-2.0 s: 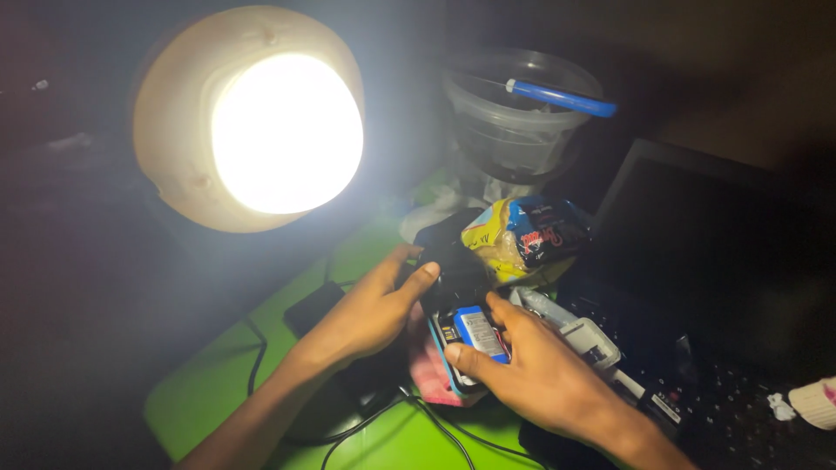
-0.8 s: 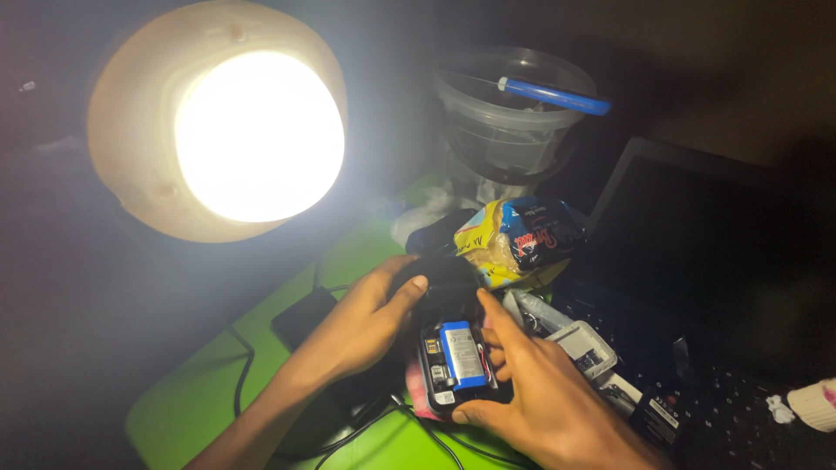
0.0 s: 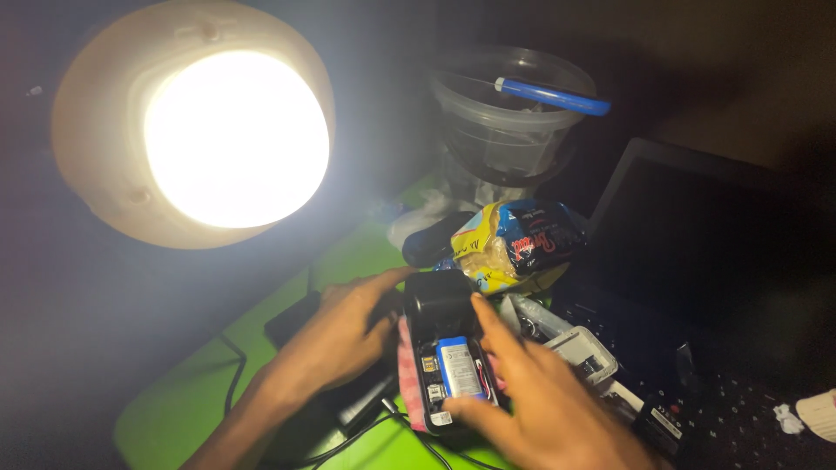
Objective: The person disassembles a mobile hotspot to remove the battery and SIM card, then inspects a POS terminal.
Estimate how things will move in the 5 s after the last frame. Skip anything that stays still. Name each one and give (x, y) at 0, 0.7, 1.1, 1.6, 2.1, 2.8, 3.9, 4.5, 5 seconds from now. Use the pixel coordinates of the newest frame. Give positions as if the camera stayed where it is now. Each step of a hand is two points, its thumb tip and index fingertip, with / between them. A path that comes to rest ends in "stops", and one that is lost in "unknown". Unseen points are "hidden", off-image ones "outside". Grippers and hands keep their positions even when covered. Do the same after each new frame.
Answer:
black POS terminal with blue battery: (448, 347) (447, 353) (452, 352) (462, 358) (471, 354) (479, 375) stops
left hand: (392, 321)/(413, 268) (404, 324)/(412, 272) (399, 313)/(400, 295) (403, 307)/(416, 280) (419, 299)/(429, 277) (439, 273)/(452, 256) (494, 263)/(504, 252) (491, 253)/(501, 250) (483, 236)/(486, 234)
right hand: (455, 407)/(481, 300) (467, 329)/(424, 260) (471, 324)/(429, 266) (480, 333)/(444, 270) (496, 342)/(471, 282) (580, 308)/(558, 284) (647, 333)/(625, 315) (612, 345)/(593, 320) (635, 333)/(616, 309)

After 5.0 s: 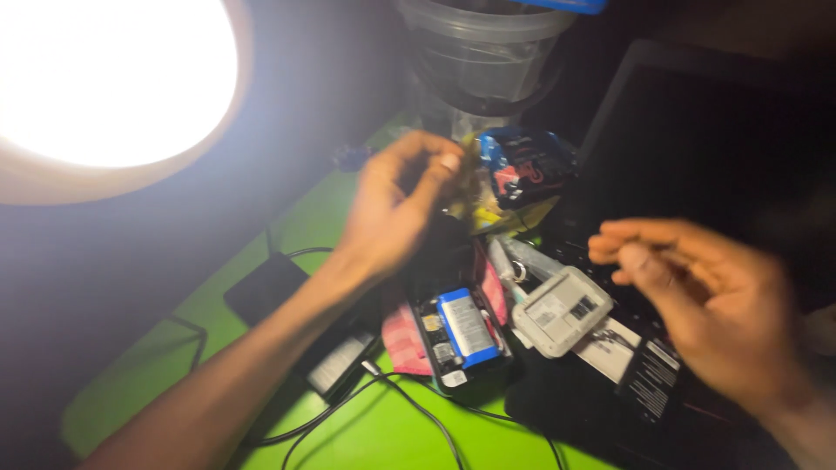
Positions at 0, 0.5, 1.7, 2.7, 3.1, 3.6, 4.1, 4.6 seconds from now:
left hand: (453, 162)/(459, 162) (452, 225)/(471, 200) (456, 191)/(464, 171) (461, 237)/(499, 219) (574, 233)/(595, 185) (603, 264)/(632, 257) (453, 160)/(560, 157) (574, 249)/(576, 195)
right hand: (629, 257)/(607, 233) (660, 242)/(641, 222) (647, 255)/(711, 288) (662, 241)/(701, 288) (685, 240)/(688, 267) (730, 244)/(599, 262) outside/(720, 157) (618, 276)/(631, 195)

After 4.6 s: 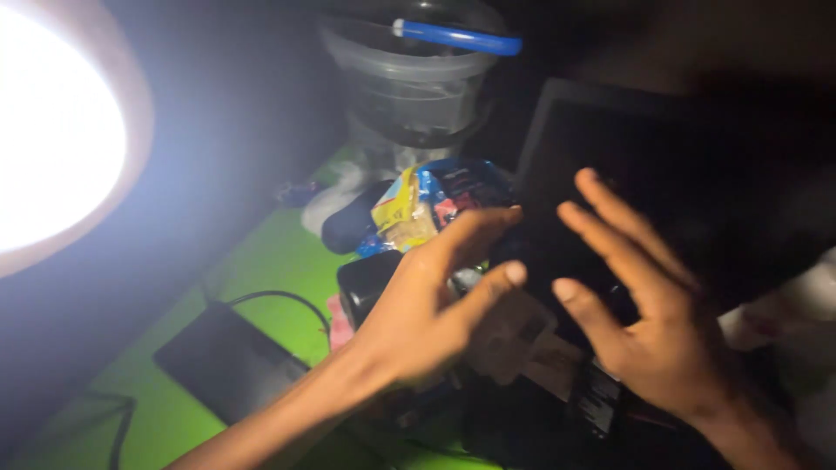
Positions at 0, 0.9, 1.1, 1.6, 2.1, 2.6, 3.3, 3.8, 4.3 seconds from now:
left hand: (515, 267)/(515, 214) (480, 289)/(502, 222) (508, 260)/(502, 172) (396, 148)/(460, 150) (482, 281)/(501, 223) (400, 173)/(508, 171) (350, 171)/(462, 140) (351, 171)/(461, 139) (386, 165)/(473, 172)
right hand: (559, 287)/(562, 212) (570, 279)/(556, 235) (664, 222)/(594, 197) (809, 195)/(676, 160) (585, 286)/(584, 254) (774, 205)/(632, 164) (830, 202)/(681, 144) outside/(675, 149) (601, 290)/(593, 272)

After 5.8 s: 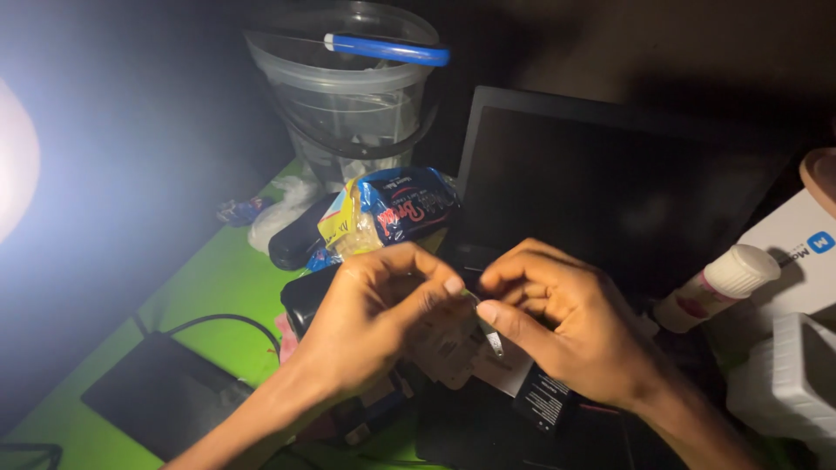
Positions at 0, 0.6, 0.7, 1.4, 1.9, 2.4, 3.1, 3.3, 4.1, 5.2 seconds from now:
metal nail clipper with key ring: (470, 296) (479, 273) (482, 269) (467, 279) (472, 280) (474, 278) (479, 283) (483, 286) (480, 280) (492, 297)
left hand: (451, 288)/(457, 292) (452, 289)/(457, 288) (454, 298)/(456, 292) (444, 292)/(449, 278) (462, 304)/(462, 285) (463, 299)/(463, 282) (462, 298)/(461, 282) (458, 297)/(459, 286) (461, 314)/(458, 285) (448, 335)/(469, 293)
right hand: (487, 312)/(480, 297) (500, 284)/(492, 282) (506, 277)/(497, 271) (498, 290)/(480, 269) (498, 289)/(477, 273) (493, 292)/(476, 274) (494, 300)/(478, 280) (496, 300)/(481, 279) (487, 300)/(478, 280) (498, 311)/(497, 292)

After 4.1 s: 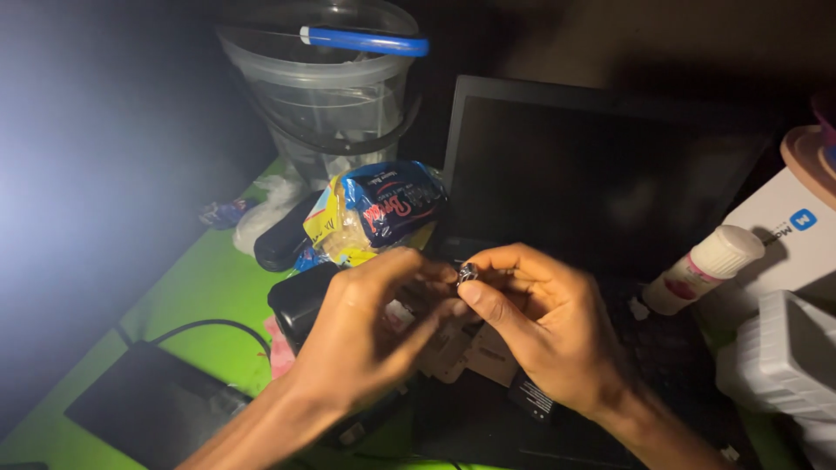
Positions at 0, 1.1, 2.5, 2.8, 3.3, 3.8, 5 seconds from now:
metal nail clipper with key ring: (465, 274) (478, 291) (476, 277) (478, 261) (470, 263) (470, 264) (455, 273)
left hand: (448, 310)/(444, 281) (436, 331)/(455, 288) (437, 278)/(446, 298) (430, 268)/(435, 295) (447, 291)/(444, 299) (441, 282)/(444, 302) (441, 296)/(447, 279)
right hand: (473, 294)/(464, 274) (485, 304)/(483, 285) (488, 296)/(487, 272) (497, 271)/(496, 263) (491, 275)/(489, 260) (493, 275)/(480, 268) (480, 281)/(475, 260)

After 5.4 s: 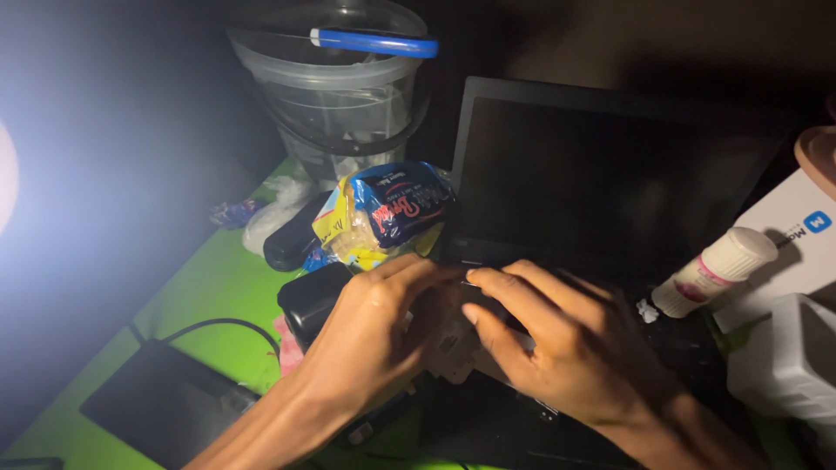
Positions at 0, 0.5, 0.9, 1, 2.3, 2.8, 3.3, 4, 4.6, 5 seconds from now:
left hand: (435, 315)/(461, 269) (443, 315)/(457, 275) (436, 307)/(449, 271) (436, 307)/(449, 272) (429, 315)/(451, 271) (439, 328)/(449, 264) (455, 294)/(464, 273) (461, 297)/(466, 271) (456, 290)/(459, 276) (451, 286)/(454, 272)
right hand: (473, 308)/(475, 278) (485, 291)/(481, 270) (489, 288)/(481, 272) (489, 287)/(482, 275) (489, 294)/(482, 275) (474, 303)/(475, 280) (506, 276)/(487, 258) (497, 287)/(479, 269) (493, 290)/(472, 271) (489, 287)/(467, 273)

